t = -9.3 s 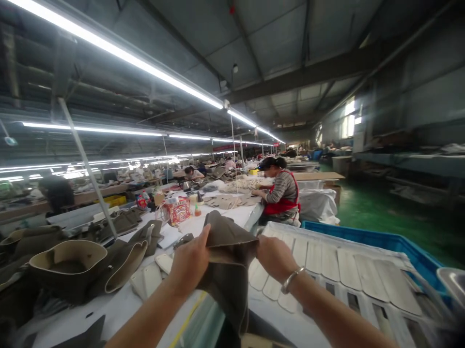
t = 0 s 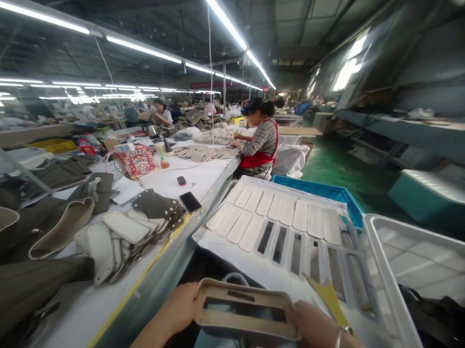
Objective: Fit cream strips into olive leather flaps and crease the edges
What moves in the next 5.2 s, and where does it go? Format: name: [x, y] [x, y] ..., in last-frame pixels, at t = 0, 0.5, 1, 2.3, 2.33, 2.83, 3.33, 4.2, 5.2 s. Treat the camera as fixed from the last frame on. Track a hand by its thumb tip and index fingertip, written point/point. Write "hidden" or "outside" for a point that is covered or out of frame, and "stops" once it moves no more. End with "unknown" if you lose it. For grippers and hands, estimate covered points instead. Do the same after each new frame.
olive leather insert with cream base strip: [251, 233] [251, 233] [251, 233] [251, 233] [251, 233] [253, 229] [257, 232] [253, 228] [249, 218]
left hand: [208, 294]/[205, 300] [200, 252]/[210, 276] [235, 259]/[239, 252] [235, 263]/[236, 254] [235, 263]/[236, 254] [236, 268]/[238, 251] [235, 271]/[239, 253] [244, 257]/[241, 244] [246, 213]/[247, 214]
right hand: [283, 309]/[300, 339] [272, 251]/[268, 262] [243, 237]/[245, 234] [243, 247]/[239, 239] [243, 246]/[239, 239] [248, 242]/[244, 237] [260, 241]/[260, 240] [254, 226]/[254, 229] [269, 202]/[256, 213]

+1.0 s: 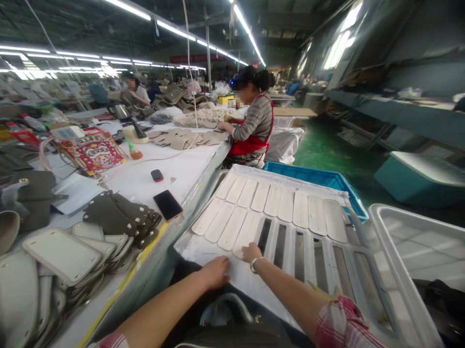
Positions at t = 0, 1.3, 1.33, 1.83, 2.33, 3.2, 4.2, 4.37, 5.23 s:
olive leather insert with cream base strip: [247, 233] [247, 233] [247, 233] [247, 232] [252, 236] [248, 230] [243, 228] [251, 251] [275, 282]
left hand: [228, 280]/[232, 268] [227, 286]/[228, 270] [227, 287]/[228, 270] [229, 294]/[231, 267] [228, 296]/[232, 268] [238, 275]/[234, 255] [241, 227]/[242, 226] [233, 231]/[236, 230] outside
right hand: [236, 248]/[239, 243] [237, 258]/[232, 248] [237, 257]/[232, 247] [242, 253]/[237, 246] [258, 251]/[257, 249] [249, 230]/[249, 234] [276, 214]/[256, 232] [327, 222]/[301, 228] outside/[302, 343]

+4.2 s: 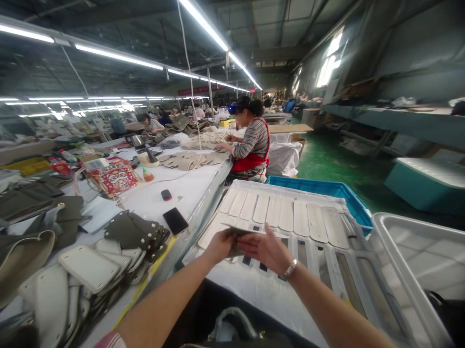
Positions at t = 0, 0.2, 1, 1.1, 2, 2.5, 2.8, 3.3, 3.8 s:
olive leather insert with cream base strip: [241, 240] [248, 262] [263, 298] [246, 316] outside outside outside outside outside
left hand: [236, 237]/[239, 238] [228, 240]/[232, 240] outside/[183, 320] outside/[171, 291] unknown
right hand: [263, 224]/[248, 240] [291, 226]/[279, 234] outside/[272, 318] outside/[266, 320] outside/[245, 339] outside outside outside outside

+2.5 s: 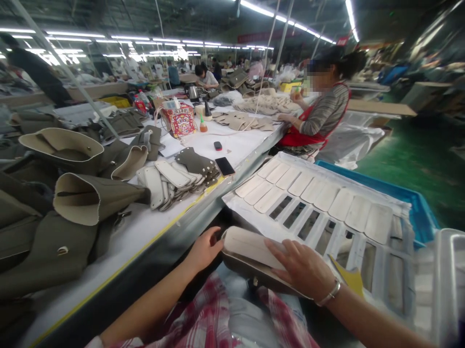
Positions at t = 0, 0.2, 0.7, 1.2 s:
left hand: [222, 241]/[221, 229] [222, 242]/[225, 224] [219, 241]/[229, 222] [259, 256]/[256, 254]
right hand: [274, 267]/[265, 241] [276, 266]/[266, 242] [269, 281]/[258, 248] [266, 279]/[261, 255]

